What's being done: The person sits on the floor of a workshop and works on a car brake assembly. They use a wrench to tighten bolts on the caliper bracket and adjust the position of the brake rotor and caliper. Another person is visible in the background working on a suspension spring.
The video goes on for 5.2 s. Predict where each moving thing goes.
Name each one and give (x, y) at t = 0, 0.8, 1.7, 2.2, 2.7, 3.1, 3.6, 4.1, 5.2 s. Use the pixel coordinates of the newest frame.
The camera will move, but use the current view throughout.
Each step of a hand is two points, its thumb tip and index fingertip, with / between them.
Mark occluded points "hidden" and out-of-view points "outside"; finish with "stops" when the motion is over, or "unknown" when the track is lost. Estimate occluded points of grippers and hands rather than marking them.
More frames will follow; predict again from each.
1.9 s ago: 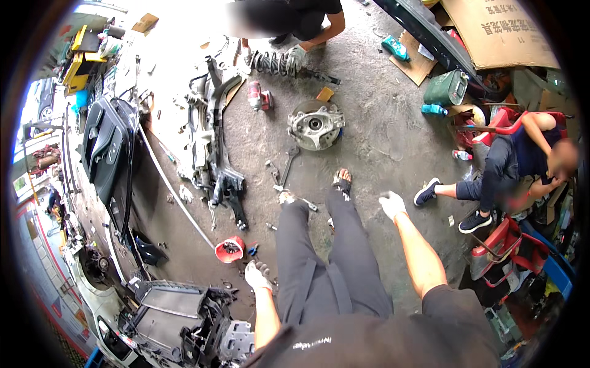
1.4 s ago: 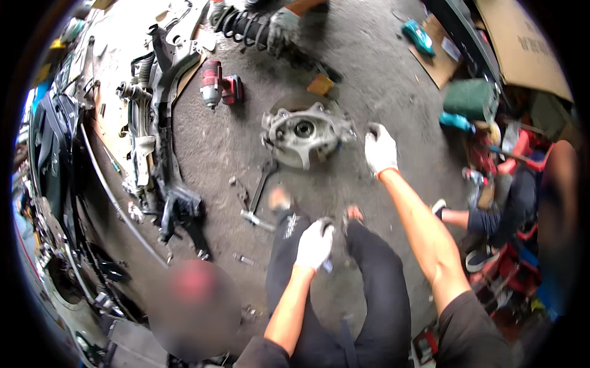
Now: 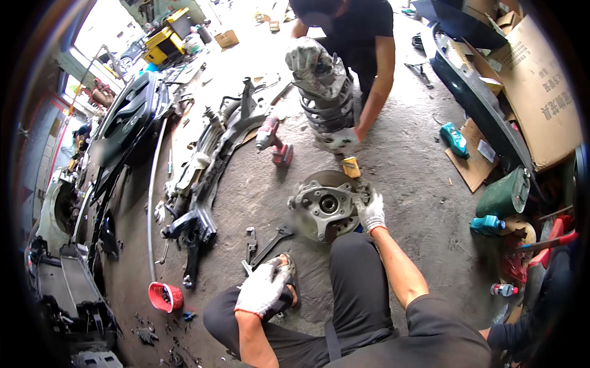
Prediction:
steering knuckle with brake rotor: (327, 205) (319, 205) (307, 201) (300, 199) (298, 200) (300, 199) (303, 199) (307, 196) (313, 199)
left hand: (283, 282)/(277, 269) (281, 277)/(276, 258) (300, 286)/(297, 258) (305, 286)/(302, 259) (312, 291)/(311, 265) (313, 293)/(311, 266) (319, 294)/(319, 269) (319, 294)/(318, 268) (325, 294)/(324, 270)
right hand: (354, 203)/(368, 189) (351, 200)/(369, 191) (337, 234)/(356, 227) (345, 228)/(359, 212) (379, 204)/(381, 185) (365, 210)/(374, 183) (374, 217)/(372, 214) (353, 228)/(359, 228) (355, 222)/(358, 227)

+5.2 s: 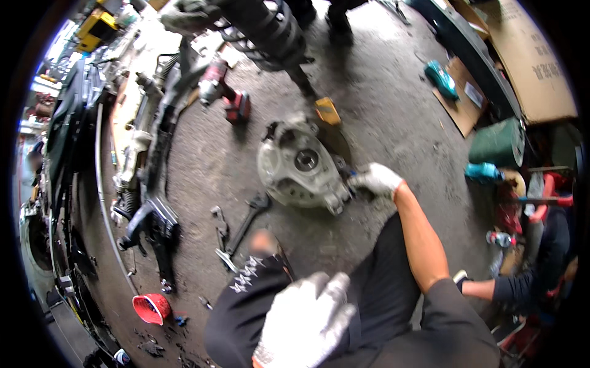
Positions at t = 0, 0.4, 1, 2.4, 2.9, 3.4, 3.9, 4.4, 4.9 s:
steering knuckle with brake rotor: (303, 164) (309, 166) (303, 169) (278, 181) (291, 191) (288, 193) (296, 194) (287, 204) (291, 207)
white aerosol spray can: hidden hidden hidden hidden (303, 339) (266, 340) (162, 292) (175, 253) (183, 279)
black adjustable wrench: (245, 224) (245, 224) (245, 224) (245, 224) (245, 224) (245, 224) (245, 224) (245, 224) (253, 214)
left hand: (349, 307)/(343, 275) (344, 309)/(341, 280) (351, 322)/(348, 292) (284, 352)/(265, 326) (305, 320)/(297, 321) (268, 328)/(258, 326) (177, 270)/(174, 271) (191, 242)/(186, 238) (261, 197)/(256, 190)
right hand: (351, 181)/(355, 186) (360, 159)/(362, 161) (368, 184)/(366, 155) (351, 184)/(359, 150) (357, 165)/(359, 144) (352, 174)/(352, 153) (356, 172)/(353, 153) (353, 185)/(357, 163) (339, 205)/(354, 177)

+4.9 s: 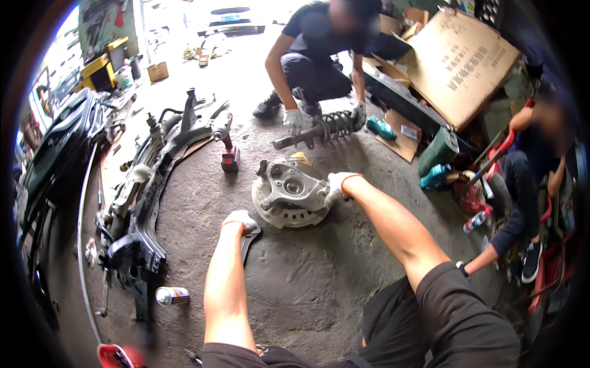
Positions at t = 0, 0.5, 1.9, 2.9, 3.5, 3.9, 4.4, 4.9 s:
steering knuckle with brake rotor: (291, 192) (295, 191) (286, 195) (286, 195) (307, 187) (297, 190) (304, 189) (303, 190)
left hand: (254, 223)/(248, 223) (255, 235)/(244, 237) (406, 241)/(393, 238) (389, 237)/(383, 232) (264, 210)/(258, 208) (228, 239)/(223, 244) (276, 219)/(280, 227) (290, 203)/(304, 214)
right hand: (326, 206)/(331, 188) (315, 211)/(323, 204) (350, 197)/(353, 201) (346, 203)/(347, 202) (329, 204)/(324, 191) (315, 216)/(308, 215) (311, 220)/(312, 216) (338, 209)/(328, 202)

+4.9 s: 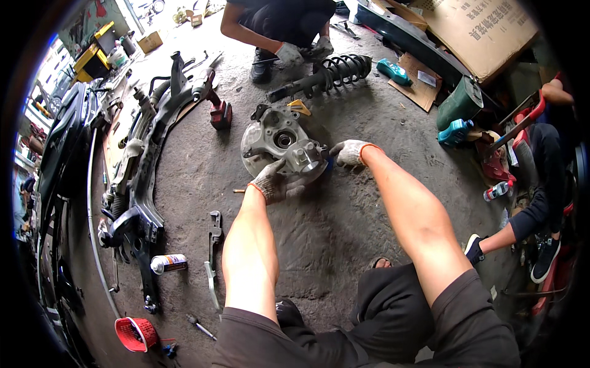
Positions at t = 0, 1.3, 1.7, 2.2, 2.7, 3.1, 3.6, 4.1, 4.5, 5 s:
left hand: (283, 158)/(300, 169) (277, 190)/(280, 195) (279, 191)/(281, 196) (273, 179)/(276, 182) (278, 193)/(278, 196) (279, 192)/(279, 198) (279, 192)/(279, 198) (279, 195)/(280, 198) (279, 194)/(280, 195) (271, 189)/(274, 195)
right hand: (339, 164)/(328, 156) (313, 173)/(300, 171) (309, 170)/(300, 168) (312, 168)/(299, 166) (312, 166)/(304, 166) (311, 163)/(306, 165) (336, 169)/(329, 171) (328, 168)/(327, 171) (335, 169)/(335, 173) (330, 172)/(331, 172)

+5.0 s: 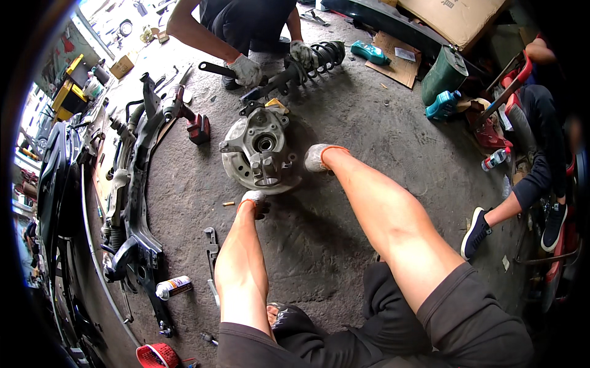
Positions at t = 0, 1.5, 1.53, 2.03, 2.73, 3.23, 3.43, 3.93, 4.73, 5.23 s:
steering knuckle with brake rotor: (263, 152) (263, 152) (250, 156) (265, 152) (265, 152) (265, 152) (265, 152) (256, 154) (257, 154) (263, 151)
left hand: (263, 194)/(268, 199) (261, 195)/(263, 201) (255, 199)/(257, 204) (269, 194)/(269, 199) (278, 199)/(278, 203) (276, 201)/(276, 205) (270, 199)/(271, 203) (274, 199)/(275, 203) (274, 204)/(275, 206) (282, 202)/(281, 204)
right hand: (321, 167)/(322, 167) (312, 166)/(314, 168) (304, 168)/(306, 170) (325, 162)/(326, 164) (320, 164)/(323, 166) (342, 168)/(343, 168) (323, 167)/(325, 171) (299, 157)/(294, 155) (286, 141)/(286, 142) (301, 153)/(303, 156)

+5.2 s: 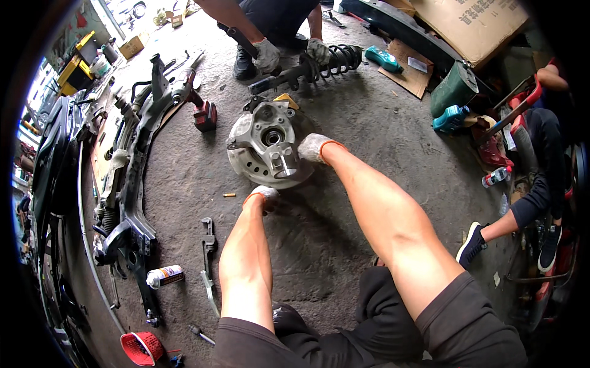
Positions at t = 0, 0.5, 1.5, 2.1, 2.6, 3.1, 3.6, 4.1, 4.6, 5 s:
left hand: (281, 200)/(279, 201) (282, 201)/(280, 201) (279, 198)/(277, 202) (281, 195)/(279, 198) (272, 191)/(275, 197) (273, 187)/(276, 192) (271, 200)/(269, 199) (274, 198)/(272, 196) stops

